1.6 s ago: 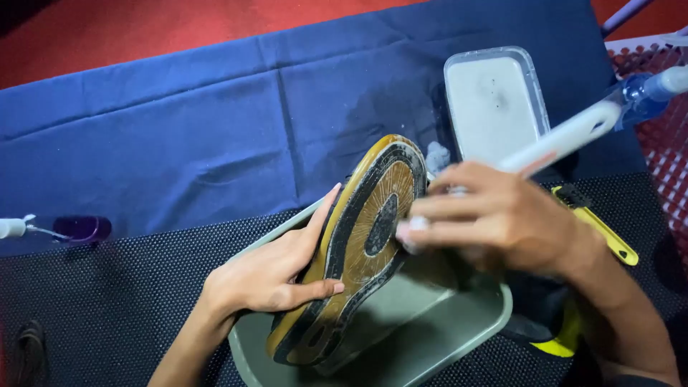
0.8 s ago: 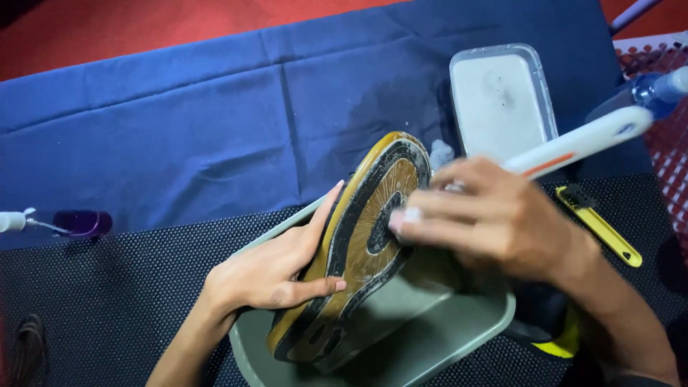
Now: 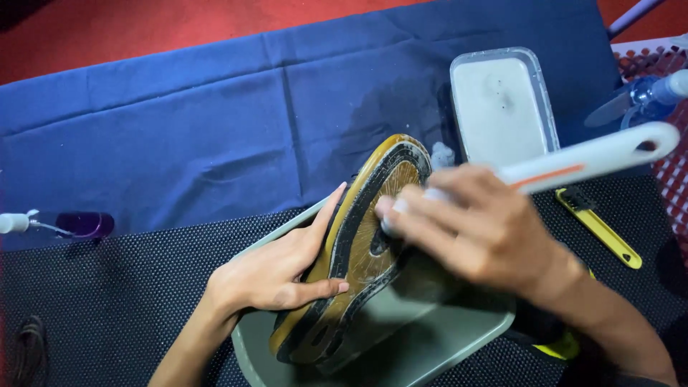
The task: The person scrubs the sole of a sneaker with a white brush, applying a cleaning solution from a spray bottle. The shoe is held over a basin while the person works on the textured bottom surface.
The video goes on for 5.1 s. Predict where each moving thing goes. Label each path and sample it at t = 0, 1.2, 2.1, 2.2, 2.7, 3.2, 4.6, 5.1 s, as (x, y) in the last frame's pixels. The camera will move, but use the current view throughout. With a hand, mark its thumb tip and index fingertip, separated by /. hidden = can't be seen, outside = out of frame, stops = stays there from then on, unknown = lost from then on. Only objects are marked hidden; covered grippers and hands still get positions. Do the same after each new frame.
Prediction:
white brush with orange stripe: (518, 181) (490, 215) (507, 185) (500, 158) (505, 166) (483, 185) (514, 145) (523, 156)
right hand: (393, 219)/(386, 202) (388, 273)/(364, 257) (422, 219)/(402, 199) (426, 173)/(415, 149) (399, 196)/(388, 180) (397, 228)/(387, 216) (459, 178)/(450, 153) (473, 195)/(447, 194)

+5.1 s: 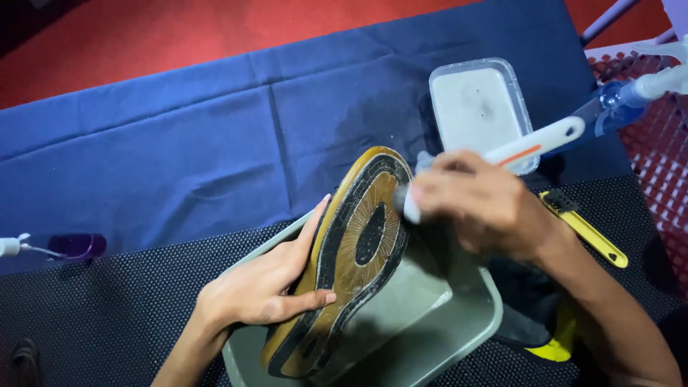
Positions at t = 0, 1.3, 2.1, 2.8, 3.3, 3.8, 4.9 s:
white brush with orange stripe: (492, 163) (467, 212) (465, 235) (463, 209) (455, 223) (467, 184) (460, 202)
right hand: (449, 203)/(425, 203) (398, 279)/(383, 271) (386, 301)/(372, 289) (407, 273)/(385, 263) (405, 286)/(382, 276) (431, 256)/(398, 234) (425, 239)/(385, 227)

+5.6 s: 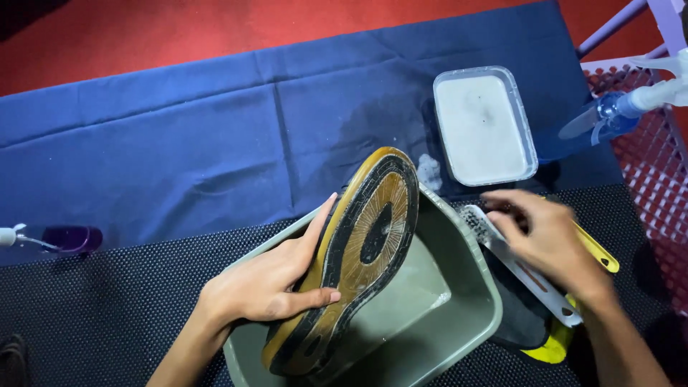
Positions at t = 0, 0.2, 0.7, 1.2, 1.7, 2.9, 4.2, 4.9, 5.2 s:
white brush with orange stripe: (520, 266) (518, 269) (518, 269) (518, 269) (518, 269) (518, 269) (486, 126) (474, 143) (471, 154)
blue spray bottle: (611, 115) (611, 115) (618, 113) (528, 229) (619, 157) (585, 142) stops
right hand: (492, 217)/(484, 197) (626, 145)/(642, 172) (590, 93)/(611, 72) (500, 231)/(475, 199) (612, 108)/(625, 70) (546, 209)/(571, 192) (432, 184)/(412, 185) (397, 208)/(392, 212) (399, 203)/(386, 212)

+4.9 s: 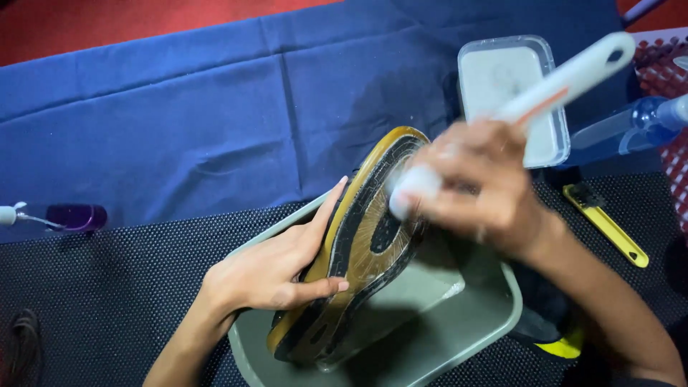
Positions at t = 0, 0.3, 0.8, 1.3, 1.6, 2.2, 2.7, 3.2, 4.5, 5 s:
white brush with orange stripe: (507, 121) (501, 134) (517, 103) (524, 96) (508, 97) (497, 128) (505, 105) (500, 132) (527, 109) (537, 107)
right hand: (416, 194)/(409, 199) (417, 189)/(403, 198) (419, 188)/(404, 179) (412, 183)/(404, 179) (396, 199)/(380, 202) (398, 222)/(376, 221) (411, 197)/(389, 195) (413, 215)/(395, 221) (443, 207)/(418, 215) (479, 205)/(425, 184)

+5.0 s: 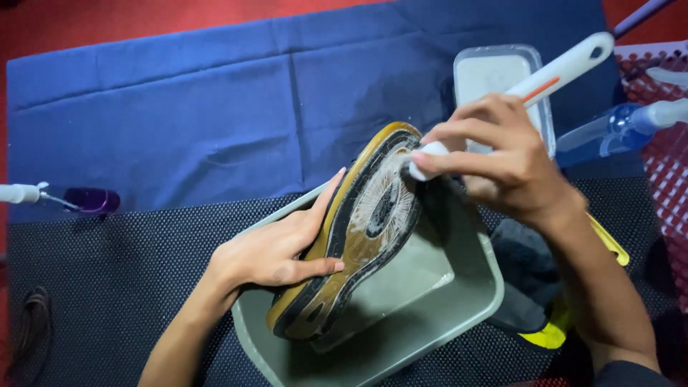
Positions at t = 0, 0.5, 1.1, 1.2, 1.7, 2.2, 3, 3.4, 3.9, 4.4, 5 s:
white brush with orange stripe: (507, 103) (501, 110) (495, 120) (498, 107) (488, 119) (482, 129) (507, 109) (503, 120) (472, 180) (497, 154) (468, 179)
right hand: (463, 192)/(416, 174) (445, 149)/(421, 155) (442, 168)/(404, 154) (448, 153)/(411, 150) (434, 177)/(405, 165) (419, 185)/(393, 174) (446, 174)/(410, 185) (456, 192)/(414, 203) (404, 249)/(392, 251) (403, 242)/(388, 241) (385, 251)/(378, 253)

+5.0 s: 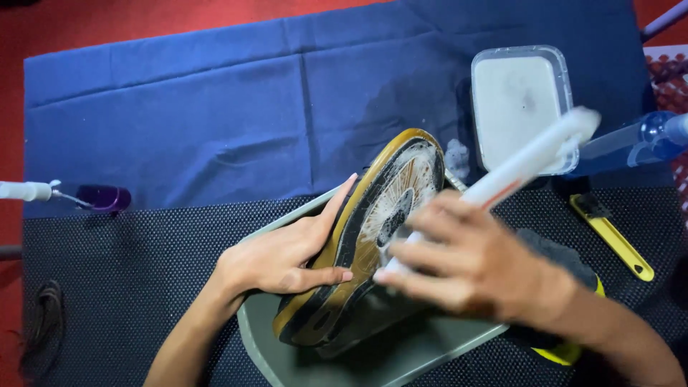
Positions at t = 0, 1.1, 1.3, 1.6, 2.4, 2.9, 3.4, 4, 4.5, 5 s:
white brush with orange stripe: (484, 193) (492, 139) (487, 144) (497, 127) (502, 116) (503, 124) (492, 126) (466, 131) (476, 130) (484, 112)
right hand: (393, 266)/(386, 267) (393, 219)/(374, 225) (406, 216)/(374, 220) (422, 217)/(386, 196) (431, 187)/(398, 166) (430, 181)/(395, 171) (431, 185)/(391, 171) (390, 202)/(355, 197) (396, 206)/(358, 199) (385, 209)/(356, 203)

